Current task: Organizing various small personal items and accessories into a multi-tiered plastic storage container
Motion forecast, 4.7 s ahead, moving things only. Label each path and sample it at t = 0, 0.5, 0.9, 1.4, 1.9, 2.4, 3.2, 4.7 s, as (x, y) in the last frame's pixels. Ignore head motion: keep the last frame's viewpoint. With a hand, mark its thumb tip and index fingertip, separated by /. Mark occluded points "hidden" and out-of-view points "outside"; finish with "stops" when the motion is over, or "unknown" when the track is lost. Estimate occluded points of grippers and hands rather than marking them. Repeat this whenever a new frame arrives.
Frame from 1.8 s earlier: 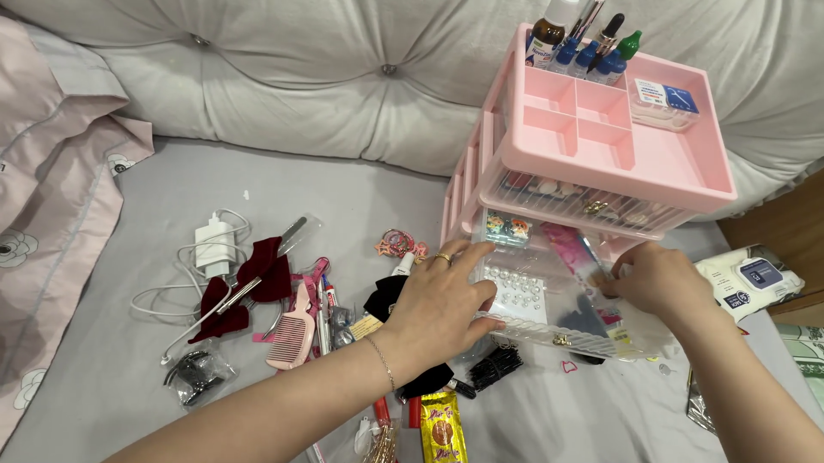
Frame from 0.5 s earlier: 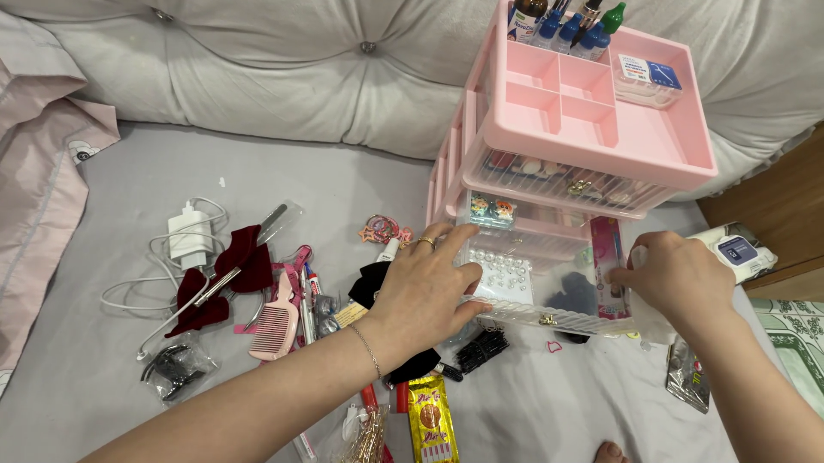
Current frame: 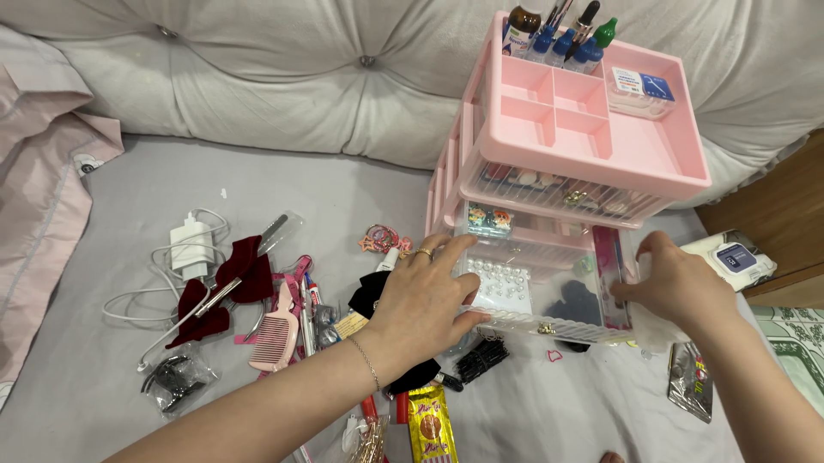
pink ear pick packet with yellow header: (610, 277) (604, 276) (604, 276) (627, 291) (382, 284) (377, 300) (419, 379) (498, 313)
crumpled white wipe: (654, 322) (654, 319) (644, 326) (682, 305) (476, 420) (443, 402) (454, 384) (454, 384)
left hand: (485, 319)/(462, 301) (486, 319)/(462, 301) (485, 320)/(461, 302) (509, 335)/(485, 287) (380, 215)/(394, 223) (376, 318)/(394, 272) (457, 335)/(468, 323) (522, 331)/(522, 315)
right hand: (612, 291)/(646, 258) (608, 280)/(647, 256) (591, 292)/(649, 270) (620, 289)/(627, 275) (430, 378)/(424, 366) (422, 370)/(402, 347) (488, 323)/(465, 295) (621, 279)/(606, 277)

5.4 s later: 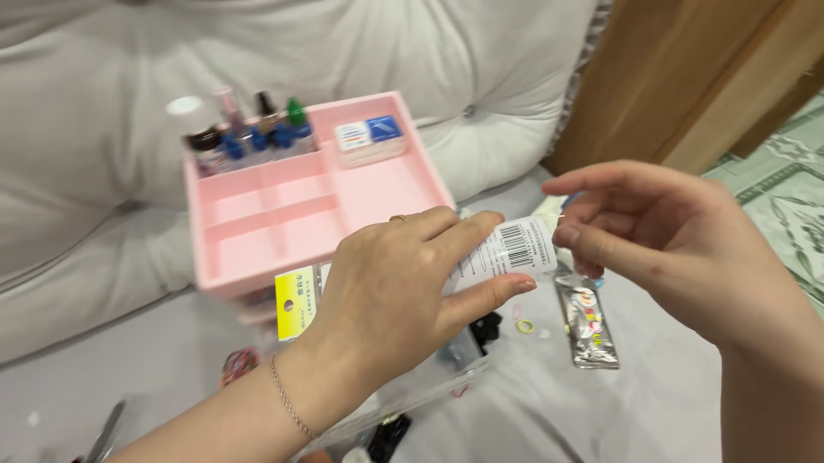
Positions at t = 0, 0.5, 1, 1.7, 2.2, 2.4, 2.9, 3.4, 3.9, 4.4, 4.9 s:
pink ear pick packet with yellow header: (451, 266) (483, 247) (295, 349) (309, 440) (329, 371) (284, 378) (204, 386) (138, 428) (126, 430) (150, 444) outside
thin gold ear pick: hidden hidden hidden hidden (538, 312) (523, 311) (426, 227) (360, 304) (362, 289) (352, 327) (319, 378)
left hand: (526, 283)/(490, 230) (551, 247)/(527, 213) (377, 333)/(360, 288) (381, 433)/(376, 378) (400, 357)/(380, 316) (351, 361)/(334, 316) (274, 354)/(244, 320) (221, 389)/(179, 353) (216, 393)/(165, 355) (243, 429)/(205, 362) (265, 461)/(272, 373)
right hand: (566, 235)/(545, 195) (641, 177)/(616, 150) (580, 126)/(553, 117) (540, 217)/(544, 232) (541, 334)/(548, 336) (533, 335)/(548, 343) (477, 229)/(474, 230) (416, 293)/(407, 290) (422, 278)/(418, 280) (388, 314)/(388, 317) (326, 381)/(305, 381)

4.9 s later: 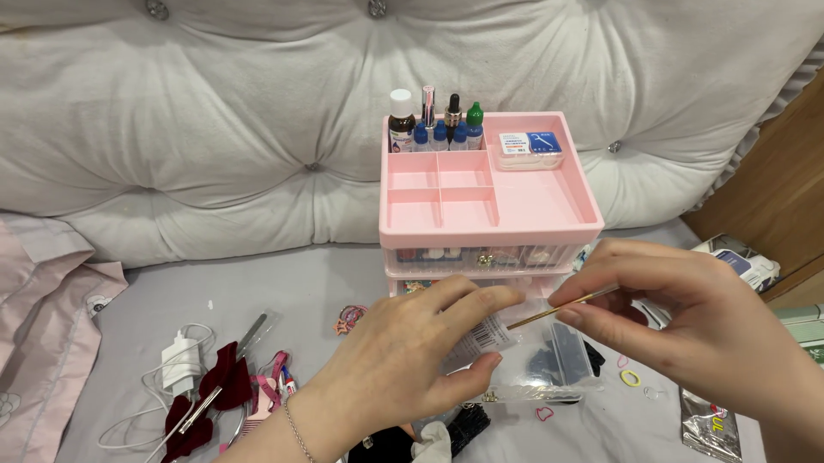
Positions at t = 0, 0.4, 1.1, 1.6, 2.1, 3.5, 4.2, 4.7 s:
pink ear pick packet with yellow header: (457, 347) (438, 284) (258, 362) (247, 392) (242, 415) (199, 368) (322, 426) outside
thin gold ear pick: (560, 309) (502, 242) hidden hidden hidden hidden hidden hidden
black velvet bow hair clip: (380, 446) (380, 446) (380, 446) (380, 446) (380, 446) (426, 373) (391, 416) (391, 416)
left hand: (491, 357)/(517, 294) (464, 293)/(460, 227) (253, 354)/(251, 311) (230, 380)/(249, 368) (225, 358)/(237, 370) (195, 344)/(204, 351) (273, 385)/(288, 384) (284, 403)/(290, 392)
right hand: (567, 313)/(546, 308) (514, 245)/(512, 213) (285, 291)/(283, 270) (263, 354)/(264, 339) (251, 384)/(245, 371) (386, 424)/(379, 393) (357, 400)/(368, 410) (357, 400)/(345, 382)

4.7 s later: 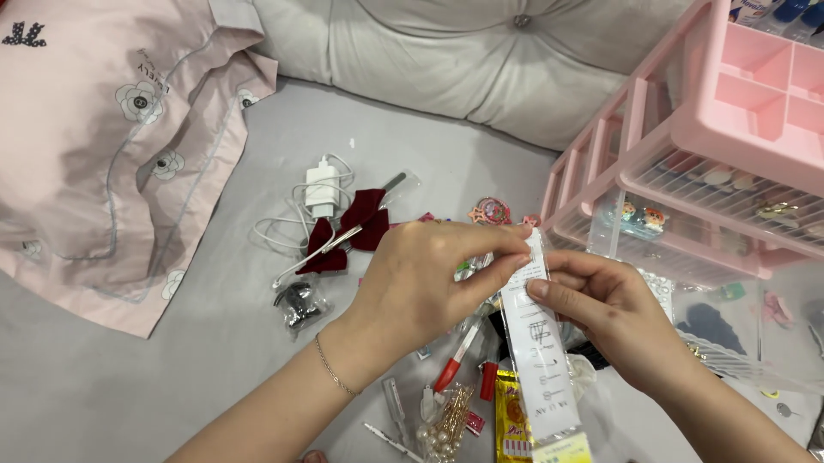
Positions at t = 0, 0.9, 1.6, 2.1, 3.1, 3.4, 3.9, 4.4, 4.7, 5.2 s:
pink ear pick packet with yellow header: (541, 347) (577, 337) (554, 165) (518, 246) (817, 326) (806, 307) (775, 307) stops
shiny silver tube: (468, 277) (468, 277) (468, 277) (468, 277) (468, 277) (468, 277) (468, 277) (468, 277) (468, 277) (444, 283)
left hand: (520, 260)/(525, 252) (496, 243)/(525, 235) (530, 278)/(525, 275) (544, 280)/(546, 276) (575, 296)/(560, 281) (573, 304)/(561, 288) (538, 274)/(530, 265) (441, 296)/(441, 285) (446, 353)/(440, 339) (434, 323)/(434, 300)
right hand: (533, 288)/(513, 266) (577, 244)/(528, 252) (545, 281)/(547, 289) (565, 312)/(551, 312) outside outside/(823, 313) (774, 301)/(816, 306) (461, 414)/(452, 407) (472, 329)/(461, 314) (448, 351)/(440, 330)

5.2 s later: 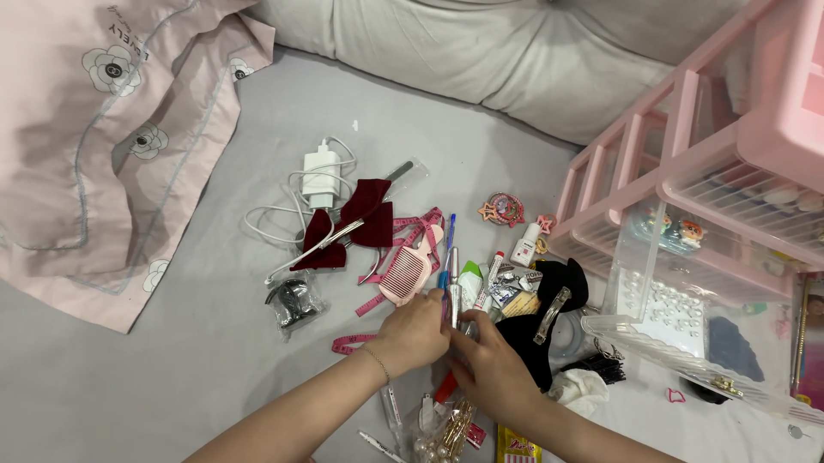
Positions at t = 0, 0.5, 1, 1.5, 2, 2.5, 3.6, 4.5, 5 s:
shiny silver tube: (453, 289) (452, 291) (488, 298) (594, 283) outside outside (793, 341) (810, 357) (810, 357)
white tool in clear tube with red cap: (448, 382) (448, 382) (448, 382) (448, 382) (448, 382) (448, 382) (448, 382) (457, 335) (468, 311)
slim clear tube with red cap: (497, 392) (497, 392) (497, 392) (497, 392) (497, 392) (497, 392) (497, 392) (491, 364) (482, 342)
left hand: (438, 328)/(439, 301) (451, 322)/(443, 300) (496, 348)/(473, 316) (506, 316)/(488, 301) (492, 304)/(484, 300) (485, 302)/(480, 303) (483, 307)/(476, 307) (458, 336)/(451, 345) (464, 308)/(461, 323)
right hand: (452, 358)/(444, 335) (458, 345)/(454, 336) (485, 316)/(492, 316) (597, 303)/(599, 304) outside (810, 341)/outside (774, 346)/outside (485, 369)/(505, 379) (491, 354)/(486, 351)

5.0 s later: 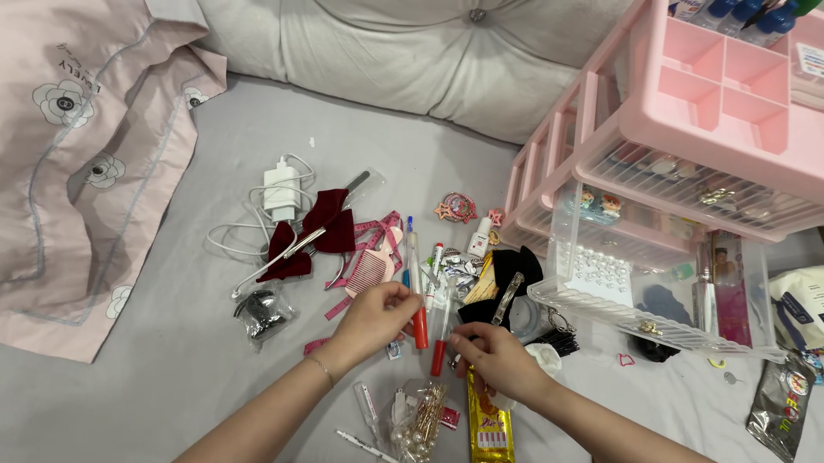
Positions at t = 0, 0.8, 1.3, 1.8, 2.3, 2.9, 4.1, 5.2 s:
crumpled white wipe: (541, 360) (541, 360) (541, 360) (541, 360) (541, 360) (491, 373) (687, 159) (610, 217)
white tool in clear tube with red cap: (417, 293) outside outside outside (632, 260) (507, 261) (623, 262) (566, 280)
slim clear tube with red cap: (443, 329) outside outside outside (634, 261) (510, 261) (626, 266) (567, 283)
clear ribbed drawer of cosmetics: (695, 185) (685, 202) (675, 206) (686, 217) (723, 210) stops
left hand: (420, 297)/(419, 311) (714, 202)/(687, 222) (683, 208)/(694, 218) (690, 231)/(693, 242) (646, 272)/(651, 280) (506, 274)/(530, 279) (571, 262)/(600, 303) (555, 255)/(532, 305)
right hand: (452, 340)/(450, 338) (815, 236)/(820, 219) outside outside (611, 324)/(635, 277) (520, 389)/(529, 385) (721, 141)/(721, 139) (577, 285)/(586, 248)

